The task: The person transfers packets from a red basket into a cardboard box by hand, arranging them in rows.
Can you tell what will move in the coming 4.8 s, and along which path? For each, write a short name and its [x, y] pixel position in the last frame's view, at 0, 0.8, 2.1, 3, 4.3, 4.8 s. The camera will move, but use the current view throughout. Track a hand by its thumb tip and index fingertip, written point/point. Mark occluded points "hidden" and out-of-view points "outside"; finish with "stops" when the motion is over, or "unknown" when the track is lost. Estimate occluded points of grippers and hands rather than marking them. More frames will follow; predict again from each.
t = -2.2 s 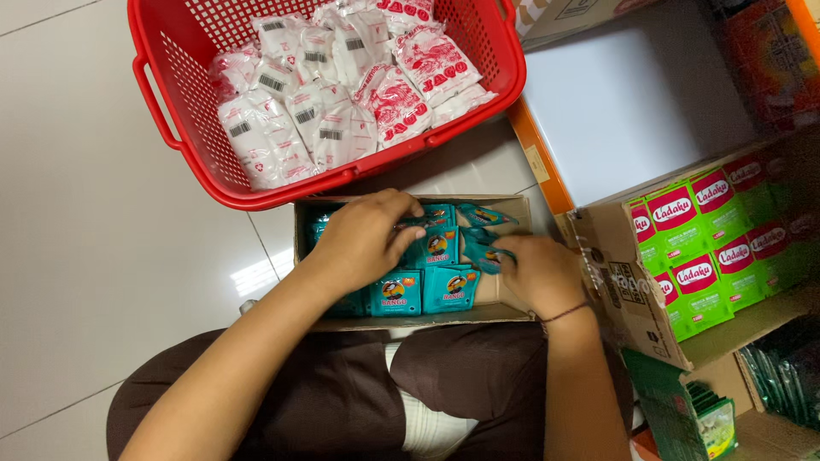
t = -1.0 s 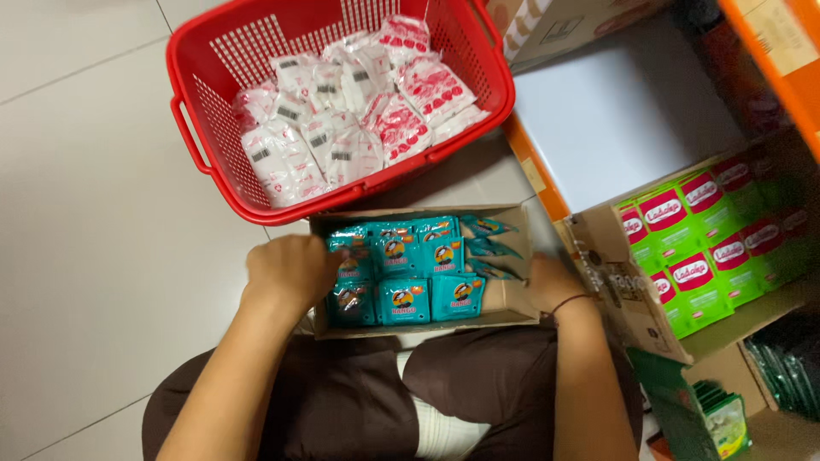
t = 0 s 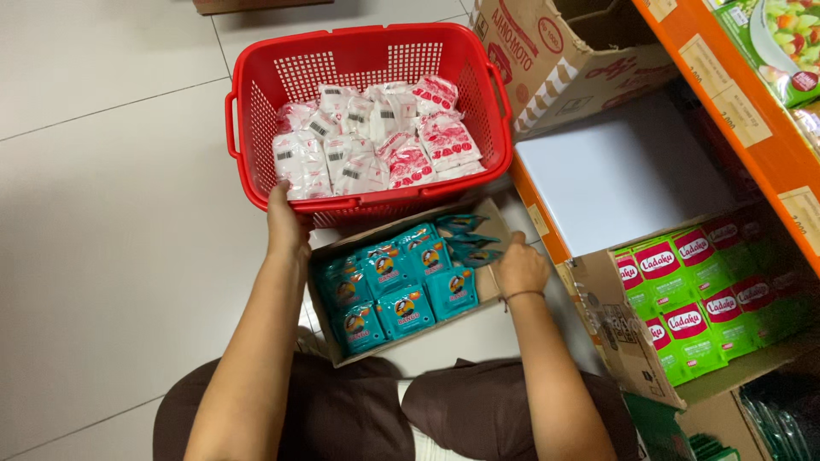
cardboard box of teal sachets: [407, 279] [402, 271] [475, 248] [650, 178] [621, 175] [621, 175]
red plastic basket: [369, 125] [347, 125] [371, 142] [371, 142] [269, 171] [179, 229]
open Ajinomoto cardboard box: [570, 58] [570, 58] [570, 58] [570, 58] [506, 31] [432, 62]
left hand: [286, 174]/[299, 189] [253, 200]/[202, 164] [409, 329]/[401, 301] [627, 204]/[581, 173] [242, 256]/[243, 261] [183, 328]/[179, 326]
right hand: [504, 258]/[514, 246] [499, 239]/[503, 236] [589, 180]/[585, 172] [730, 165]/[762, 149] [458, 118]/[473, 102] [393, 181]/[402, 170]

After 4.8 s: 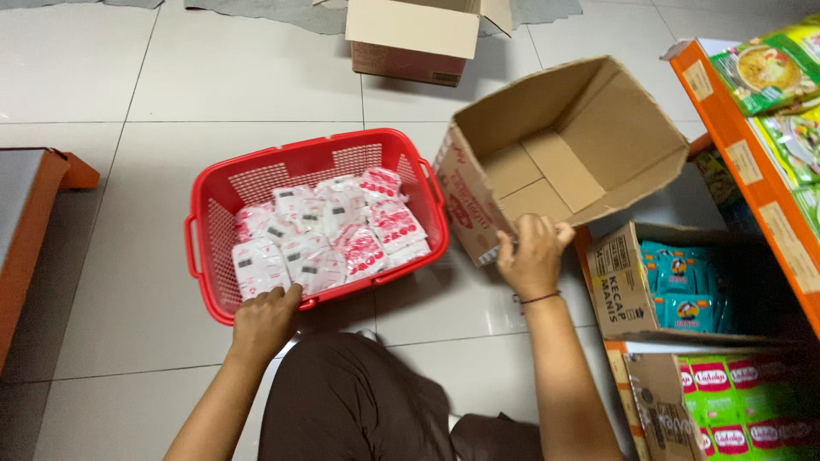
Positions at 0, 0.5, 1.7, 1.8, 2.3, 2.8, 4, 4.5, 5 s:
red plastic basket: [318, 225] [278, 227] [313, 234] [325, 237] [336, 235] stops
open Ajinomoto cardboard box: [553, 156] [537, 197] [541, 304] stops
white and red packet: [397, 225] [397, 225] [397, 225] [397, 225] [412, 251] [408, 242] [479, 244] stops
white and red packet: [360, 251] [360, 251] [360, 251] [360, 251] [360, 251] [360, 251] [360, 251] [370, 253] [513, 220]
left hand: [293, 304]/[292, 301] [242, 307]/[244, 298] [308, 339]/[278, 328] [312, 342]/[282, 331] [360, 231]/[350, 249] [375, 220]/[370, 218] [355, 261]/[362, 240] [354, 251]/[362, 246] [381, 206]/[382, 194]
right hand: [503, 236]/[515, 231] [469, 297]/[479, 294] [584, 414]/[581, 405] [583, 415]/[576, 397] [423, 265]/[433, 255] [414, 268]/[418, 241] [457, 257]/[482, 278] [429, 246]/[431, 226] [513, 237]/[514, 230]

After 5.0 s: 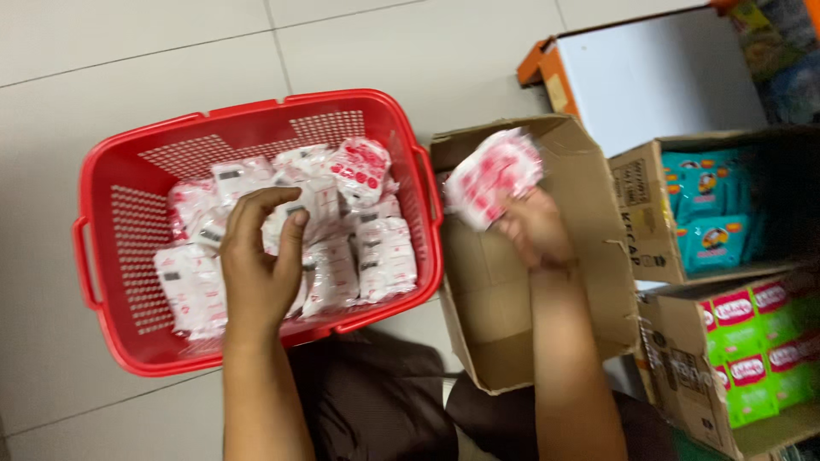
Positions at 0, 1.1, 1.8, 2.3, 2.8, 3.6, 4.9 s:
white and red packet: [384, 259] [384, 259] [359, 228] [379, 252] [389, 248] [513, 221] [502, 223]
left hand: [300, 212]/[295, 195] [310, 248]/[317, 245] [304, 211]/[308, 291] [375, 256]/[377, 229] [381, 236]/[383, 233] [303, 204]/[306, 189] [310, 218]/[329, 241]
right hand: [495, 189]/[495, 177] [370, 273]/[373, 217] [385, 237]/[374, 229] [387, 302]/[397, 261] [403, 243]/[404, 234] [525, 222]/[526, 220] [391, 246]/[390, 236]

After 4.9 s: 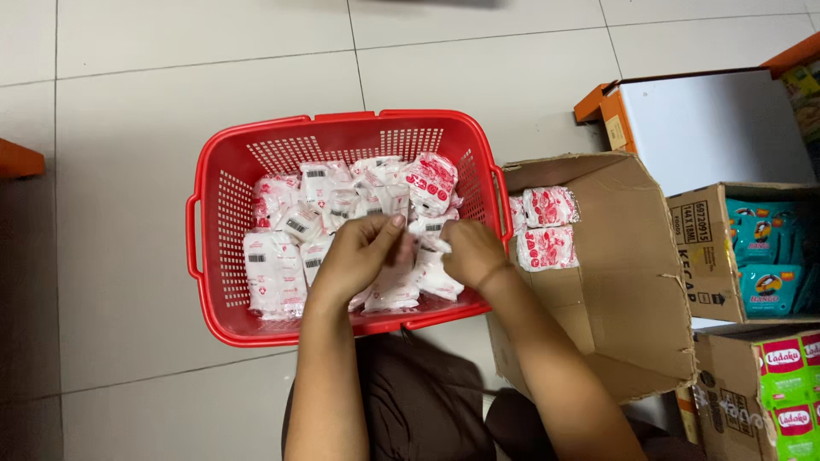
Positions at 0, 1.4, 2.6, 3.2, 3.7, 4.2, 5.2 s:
white and red packet: [437, 266] [509, 258] stops
white and red packet: [392, 282] [392, 282] [384, 281] [489, 237] [554, 257] [512, 296] [522, 302]
white and red packet: hidden hidden hidden [402, 264] [402, 264] [402, 264] [492, 252]
left hand: [403, 216]/[414, 240] [426, 219]/[427, 204] [383, 213]/[380, 201] [471, 243]/[474, 231] [478, 246]/[482, 220] [413, 206]/[419, 185] [455, 262]/[455, 282]
right hand: [450, 256]/[448, 246] [519, 261]/[524, 248] [392, 277]/[395, 252] [550, 271]/[550, 254] [573, 251]/[567, 236] [527, 294]/[525, 281] [565, 221]/[508, 229]

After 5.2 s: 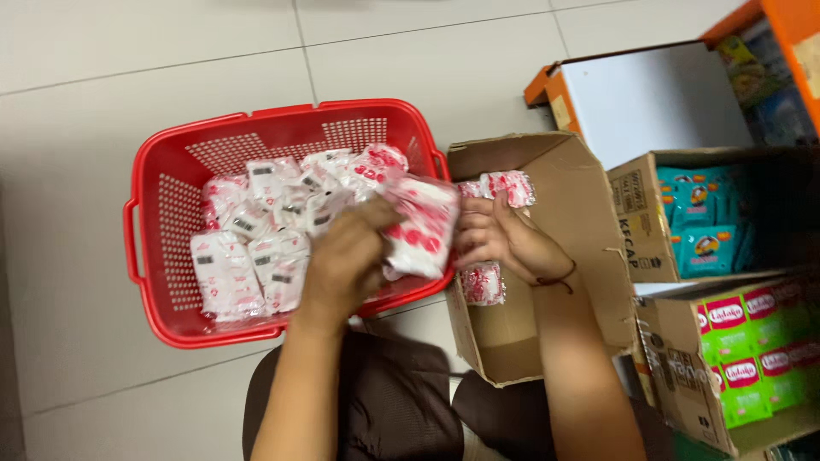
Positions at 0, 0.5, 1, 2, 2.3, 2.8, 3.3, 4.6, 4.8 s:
white and red packet: [418, 225] [548, 231] [525, 278] [523, 265] stops
white and red packet: [401, 245] [401, 245] [401, 245] [399, 248] [399, 248] [475, 242] [556, 285] [490, 311] [490, 311]
left hand: [384, 238]/[388, 259] [409, 222]/[418, 193] [305, 219]/[299, 208] [383, 239]/[382, 224] [386, 252]/[386, 233] [416, 248]/[423, 244] [436, 233]/[459, 216] [369, 198]/[369, 182] [316, 206]/[311, 193]
right hand: [495, 192]/[450, 207] [544, 229]/[564, 216] [541, 272]/[553, 266] [506, 238]/[504, 232] [521, 242]/[519, 234] [523, 224]/[489, 220] [547, 282]/[540, 266] [509, 281]/[530, 253] [514, 261]/[536, 264]

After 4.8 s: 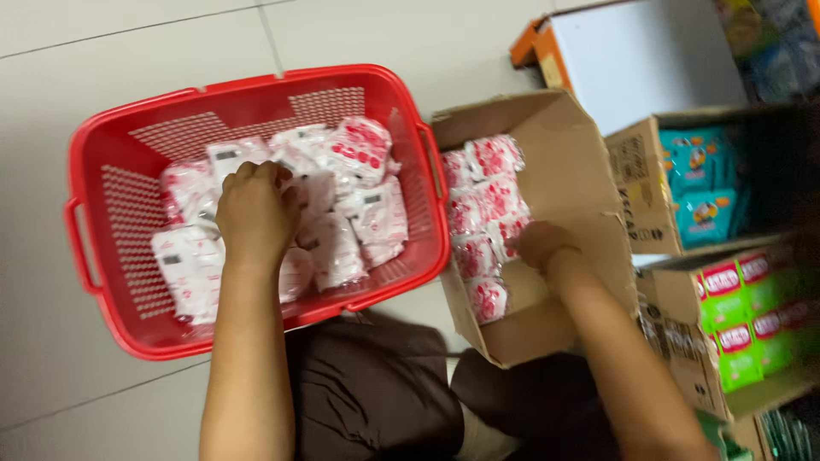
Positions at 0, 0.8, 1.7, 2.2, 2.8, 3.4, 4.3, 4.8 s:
white and red packet: [333, 250] [334, 252] [504, 259] [516, 289] [522, 295] stops
white and red packet: hidden hidden [330, 251] [330, 251] [330, 251] [330, 251] [425, 262] [488, 291]
left hand: [291, 196]/[284, 182] [278, 218]/[271, 208] [476, 266]/[466, 238] [422, 216]/[415, 198] [301, 211]/[301, 202] [293, 223]/[282, 191] [424, 238]/[423, 249] [396, 216]/[418, 191]
right hand: [505, 239]/[527, 240] [327, 261]/[345, 245] [518, 253]/[501, 235] [520, 262]/[519, 257] [498, 286]/[514, 278] [458, 233]/[460, 239] [433, 276]/[402, 226] [484, 296]/[478, 283]

